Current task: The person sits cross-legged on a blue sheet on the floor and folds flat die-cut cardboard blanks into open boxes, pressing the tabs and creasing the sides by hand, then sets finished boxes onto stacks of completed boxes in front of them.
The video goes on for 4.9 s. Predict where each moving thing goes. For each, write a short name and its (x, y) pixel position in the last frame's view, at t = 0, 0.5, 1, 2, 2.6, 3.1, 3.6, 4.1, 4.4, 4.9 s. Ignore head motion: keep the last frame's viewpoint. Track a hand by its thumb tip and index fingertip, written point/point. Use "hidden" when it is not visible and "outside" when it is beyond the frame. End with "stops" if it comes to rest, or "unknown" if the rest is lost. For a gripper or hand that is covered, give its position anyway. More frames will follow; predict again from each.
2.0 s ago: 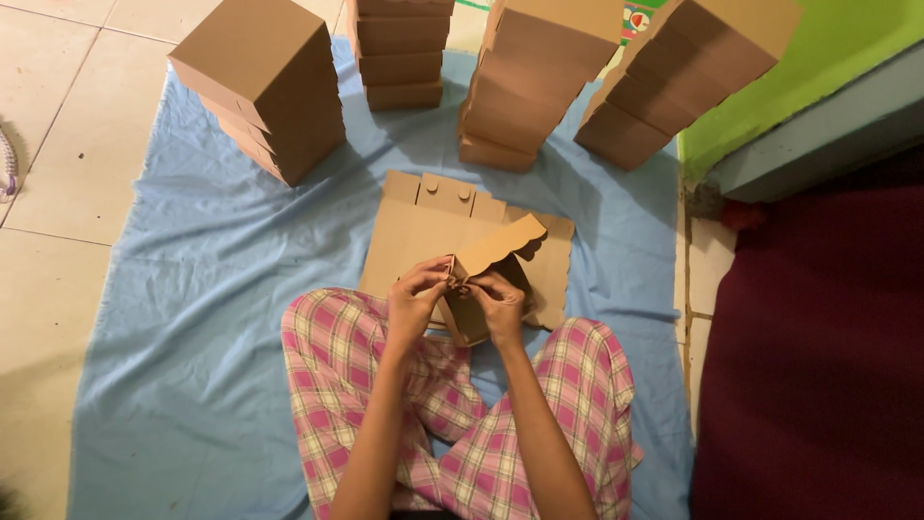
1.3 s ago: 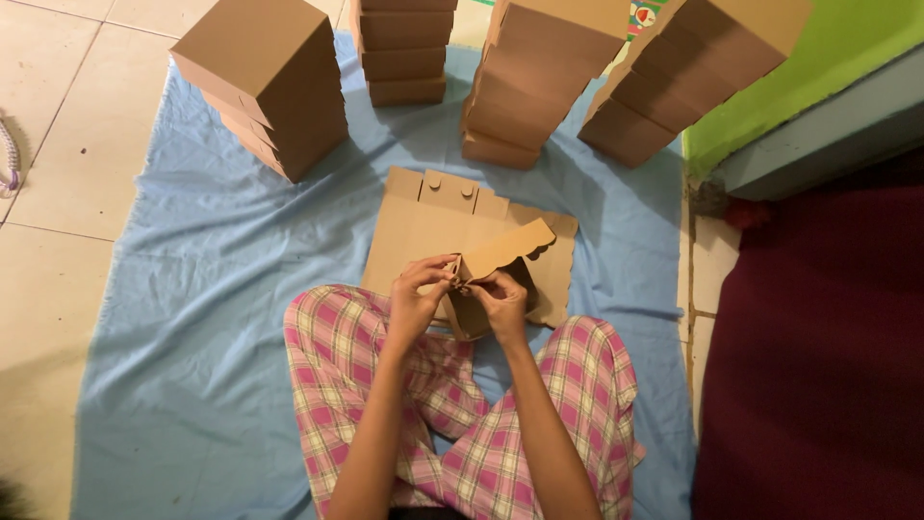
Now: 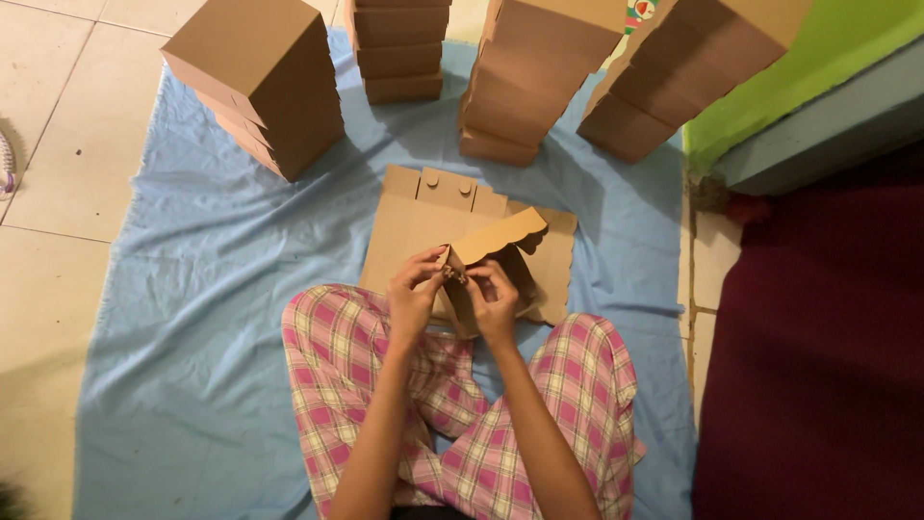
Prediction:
folded cardboard box with scalloped lid: (492, 267) (492, 268) (492, 268) (491, 268) (491, 268) (493, 266) (480, 264) (474, 270) (469, 269) (466, 269)
left hand: (449, 272)/(444, 269) (448, 271)/(445, 270) (454, 273)/(449, 271) (451, 274)/(446, 270) (456, 285)/(446, 274) (467, 279)/(444, 238) (437, 255)/(452, 230) (424, 276)/(433, 263) (440, 311)/(436, 276) (438, 295)/(430, 274)
right hand: (463, 277)/(464, 277) (460, 281)/(460, 279) (457, 280)/(462, 274) (465, 278)/(463, 274) (465, 280)/(468, 273) (465, 281)/(480, 262) (522, 264)/(541, 226) (520, 290)/(516, 259) (513, 273)/(514, 255) (503, 281)/(511, 275)

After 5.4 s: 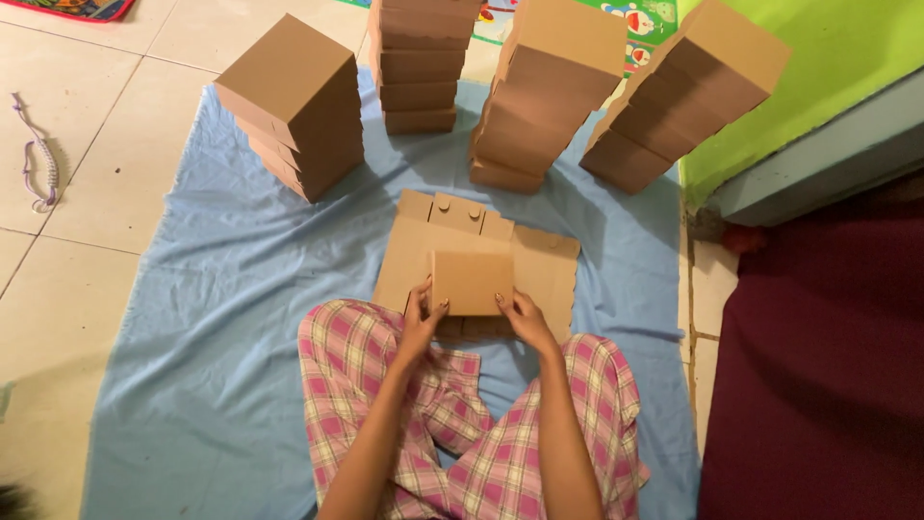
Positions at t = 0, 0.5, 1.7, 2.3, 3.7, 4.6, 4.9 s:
folded cardboard box with scalloped lid: (472, 285) (479, 284) (485, 275) (583, 262) (278, 42) (280, 62) (280, 62)
flat die-cut cardboard blank: (475, 243) (475, 243) (475, 243) (475, 243) (475, 243) (453, 277) (484, 295)
left hand: (446, 306)/(429, 279) (448, 304)/(436, 280) (416, 288)/(413, 275) (444, 306)/(394, 272) (422, 280)/(411, 268) (423, 291)/(425, 271) (424, 294)/(423, 298)
right hand: (497, 300)/(503, 289) (502, 297)/(516, 270) (513, 285)/(526, 273) (622, 279)/(618, 280) (341, 1)/(346, 40) (493, 340)/(496, 337) (453, 378)/(455, 320)

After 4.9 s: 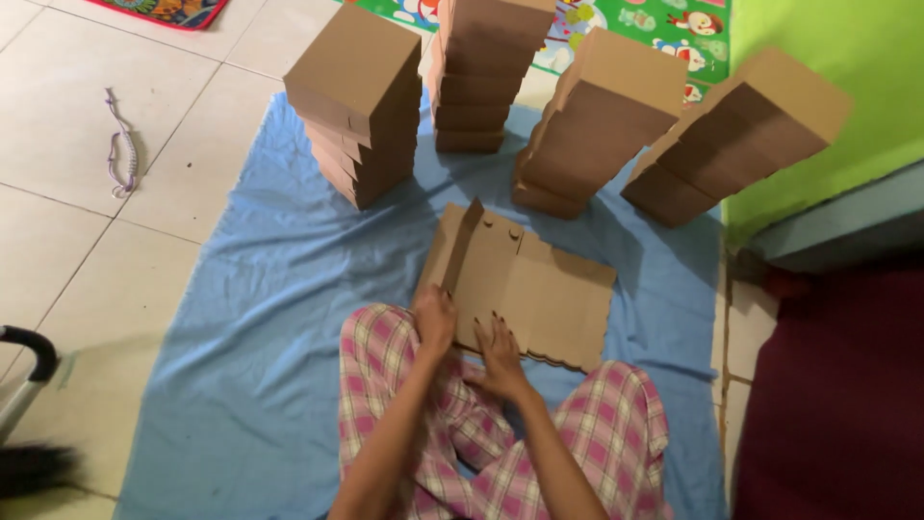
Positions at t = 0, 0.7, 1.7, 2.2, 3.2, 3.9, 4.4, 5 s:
flat die-cut cardboard blank: (514, 289) (507, 275) (516, 266) (507, 273) (498, 297) (485, 277) (483, 270) (492, 279)
left hand: (444, 295)/(443, 299) (464, 273)/(466, 273) (490, 319)/(471, 298) (459, 320)/(442, 306) (410, 320)/(436, 310) (458, 309)/(467, 310) (450, 302)/(480, 294) (486, 324)/(482, 314)
right hand: (466, 378)/(473, 322) (474, 331)/(489, 296) (516, 315)/(506, 306) (491, 322)/(478, 313) (476, 343)/(467, 340) (536, 315)/(564, 314) (548, 309)/(583, 309) (554, 307)/(559, 302)

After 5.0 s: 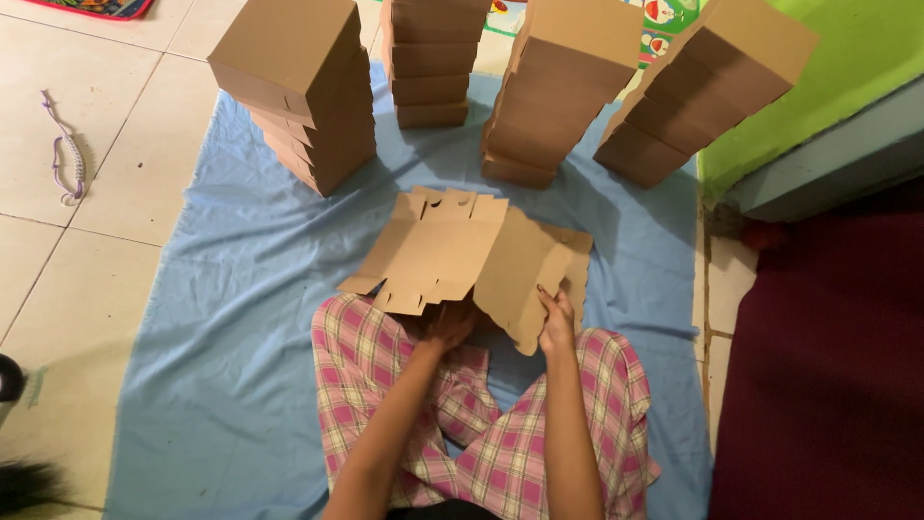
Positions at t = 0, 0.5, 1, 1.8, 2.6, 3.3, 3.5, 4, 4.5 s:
flat die-cut cardboard blank: (469, 267) (460, 287) (446, 250) (491, 291) (490, 252) (492, 250) (492, 252) (483, 240) (490, 236)
left hand: (475, 311)/(471, 301) (458, 327)/(442, 307) (437, 334)/(425, 315) (450, 287)/(444, 276) (455, 239)/(438, 240) (447, 320)/(436, 296) (451, 320)/(434, 297) (416, 286)/(412, 273) (493, 344)/(490, 328)
right hand: (541, 289)/(547, 283) (550, 304)/(549, 289) (558, 290)/(567, 278) (509, 324)/(502, 321) (468, 327)/(469, 334) (494, 328)/(493, 332) (494, 326)/(487, 331) (507, 315)/(511, 320) (504, 317)/(505, 337)

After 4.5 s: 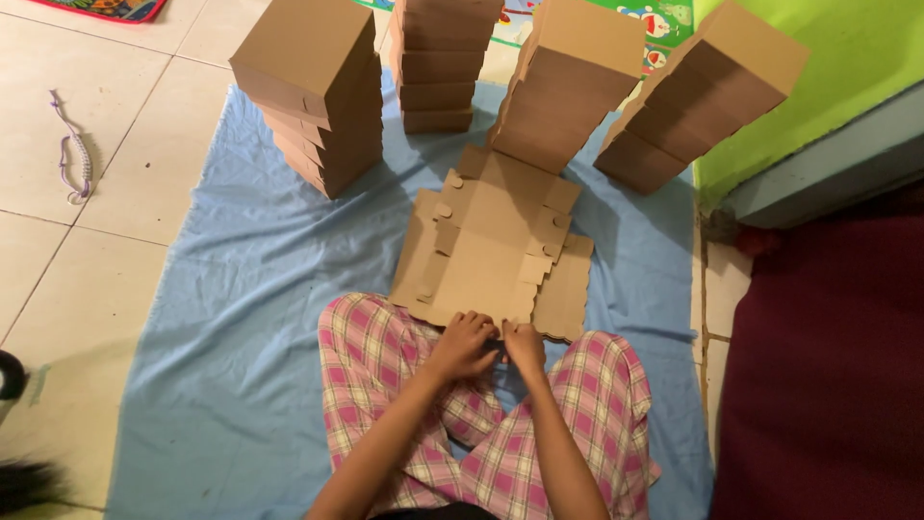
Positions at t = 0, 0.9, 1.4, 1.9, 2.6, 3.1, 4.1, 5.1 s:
left hand: (495, 348)/(492, 332) (487, 326)/(483, 325) (484, 325)/(491, 311) (481, 321)/(489, 311) (481, 325)/(488, 309) (478, 328)/(490, 317) (480, 326)/(487, 325) (476, 325)/(483, 325)
right hand: (505, 321)/(506, 341) (519, 318)/(527, 322) (501, 327)/(510, 329) (508, 317)/(516, 317) (495, 325)/(496, 325) (497, 327)/(498, 323) (497, 332)/(496, 325) (488, 327)/(487, 320)

